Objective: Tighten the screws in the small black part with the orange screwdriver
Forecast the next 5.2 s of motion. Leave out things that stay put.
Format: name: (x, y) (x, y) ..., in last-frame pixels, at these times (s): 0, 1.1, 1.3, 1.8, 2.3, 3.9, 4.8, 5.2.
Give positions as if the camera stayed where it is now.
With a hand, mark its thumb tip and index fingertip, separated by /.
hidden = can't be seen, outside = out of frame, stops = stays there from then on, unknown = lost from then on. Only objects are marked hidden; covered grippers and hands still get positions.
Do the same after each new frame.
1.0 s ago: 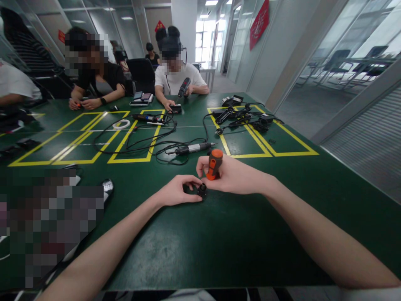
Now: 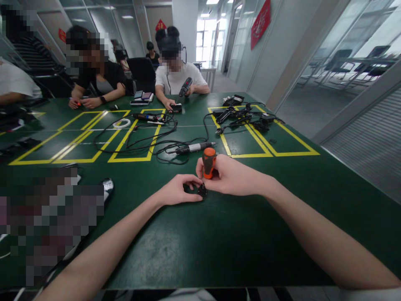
orange and black screwdriver: (209, 164) (215, 167) (214, 165) (217, 166) (219, 166) (220, 168) (218, 167) (215, 163)
small black part: (196, 190) (197, 189) (198, 190) (198, 190) (197, 189) (204, 192) stops
left hand: (202, 200)/(203, 190) (203, 200)/(204, 189) (202, 200)/(203, 189) (202, 200)/(203, 189) (202, 201)/(203, 189) (206, 211)/(208, 193) (201, 210)/(205, 193) (201, 210)/(207, 196)

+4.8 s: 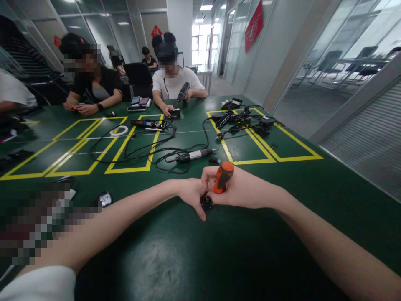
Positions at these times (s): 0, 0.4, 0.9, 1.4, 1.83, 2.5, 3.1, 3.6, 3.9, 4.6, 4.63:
orange and black screwdriver: (222, 178) (219, 174) (218, 175) (220, 177) (225, 184) (228, 183) (229, 187) (227, 187) (224, 184) (233, 183) (232, 182)
left hand: (206, 222)/(209, 203) (206, 222)/(211, 206) (216, 221)/(211, 205) (209, 214)/(208, 202) (215, 218)/(209, 200) (213, 212)/(201, 205) (212, 213)/(206, 203) (212, 213)/(206, 203) (212, 213)/(207, 203) (213, 213)/(203, 204) (213, 213)/(203, 204)
right hand: (212, 199)/(208, 193) (214, 197)/(208, 193) (214, 197)/(208, 192) (213, 199)/(211, 196) (215, 203)/(214, 197) (215, 203)/(212, 195) (214, 205)/(215, 200) (215, 206)/(214, 200) (218, 206)/(214, 200) (215, 203)/(217, 198) (216, 203)/(216, 198)

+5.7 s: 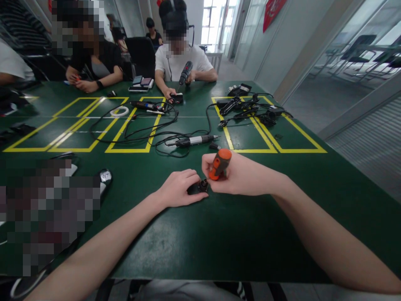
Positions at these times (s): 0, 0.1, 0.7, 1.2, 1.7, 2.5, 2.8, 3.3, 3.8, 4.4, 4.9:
orange and black screwdriver: (219, 165) (219, 164) (225, 165) (225, 163) (229, 165) (227, 165) (224, 162) (226, 166) (231, 167) (224, 161) (227, 159)
right hand: (212, 185)/(213, 181) (213, 187)/(212, 181) (211, 184)/(210, 179) (208, 182)/(206, 177) (206, 184)/(207, 178) (211, 188)/(207, 180) (212, 187)/(212, 181) (209, 188)/(216, 184) (216, 190)/(214, 184) stops

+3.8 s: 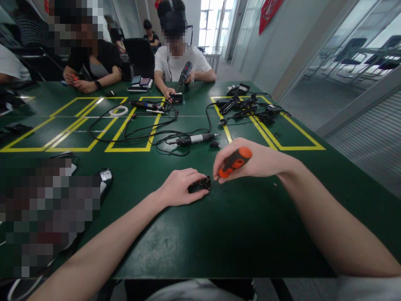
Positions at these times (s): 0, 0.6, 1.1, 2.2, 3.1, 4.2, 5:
orange and black screwdriver: (234, 163) (226, 157) stops
right hand: (220, 186)/(217, 180) (215, 186)/(216, 175) (219, 183)/(218, 177) (215, 182)/(217, 171) (220, 182)/(217, 175) (223, 175)/(222, 174) (213, 180)/(208, 175)

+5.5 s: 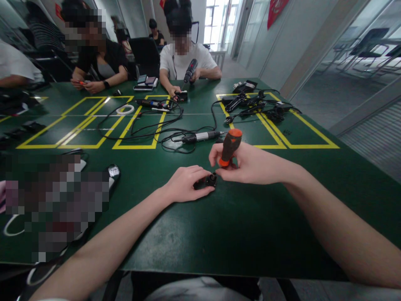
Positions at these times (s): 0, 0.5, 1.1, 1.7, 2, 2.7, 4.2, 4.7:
orange and black screwdriver: (229, 148) (232, 150) (241, 154) (242, 157) (246, 156) (235, 157) (238, 154) (238, 163)

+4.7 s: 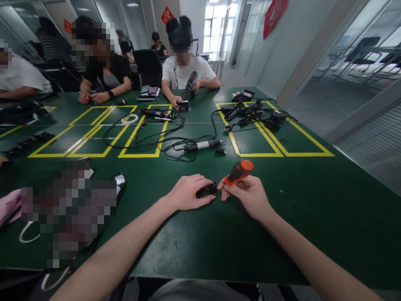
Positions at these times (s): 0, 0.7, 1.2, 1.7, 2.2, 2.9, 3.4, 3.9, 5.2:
orange and black screwdriver: (237, 173) (236, 172) (236, 170) (234, 167) (235, 168) (237, 172) (230, 174) (227, 168) (232, 174)

